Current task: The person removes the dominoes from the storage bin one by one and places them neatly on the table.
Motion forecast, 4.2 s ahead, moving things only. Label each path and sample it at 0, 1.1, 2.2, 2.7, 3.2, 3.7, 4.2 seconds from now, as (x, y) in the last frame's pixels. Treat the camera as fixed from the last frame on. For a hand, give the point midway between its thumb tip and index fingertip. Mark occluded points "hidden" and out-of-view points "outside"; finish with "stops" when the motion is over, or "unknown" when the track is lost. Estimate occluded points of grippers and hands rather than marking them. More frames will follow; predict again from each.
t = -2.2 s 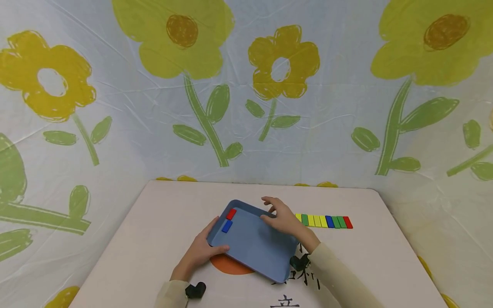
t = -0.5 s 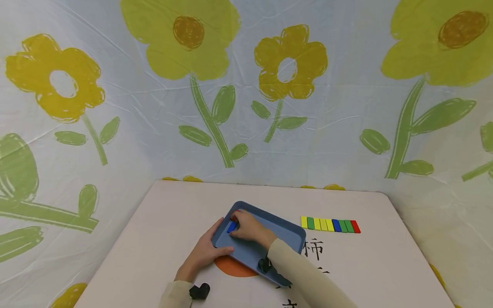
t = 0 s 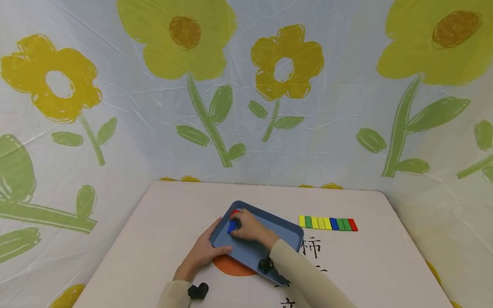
blue domino: (232, 227) (267, 207) (334, 211) (353, 219) (361, 225) stops
right hand: (230, 229) (266, 209) (336, 213) (355, 221) (364, 227) stops

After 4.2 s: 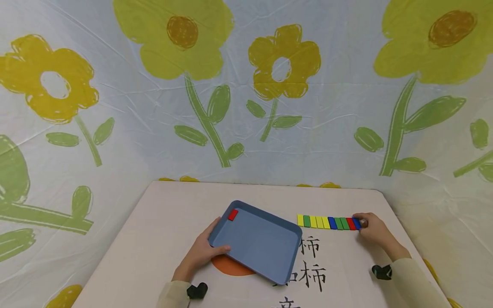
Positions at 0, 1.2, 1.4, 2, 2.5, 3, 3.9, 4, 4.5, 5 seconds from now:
red domino: (233, 215) (233, 215) (233, 215) (233, 215) (233, 215) (232, 215) (232, 217) (233, 217) (240, 213) (262, 209)
right hand: (361, 226) (315, 202) (295, 200) (248, 213) (237, 218) (233, 216) (231, 219) (231, 219) (238, 214) (261, 210)

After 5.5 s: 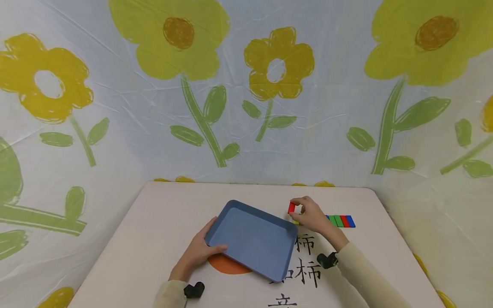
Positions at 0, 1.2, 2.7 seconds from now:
red domino: (291, 208) (359, 219) (356, 220)
right hand: (292, 209) (360, 221) (358, 223)

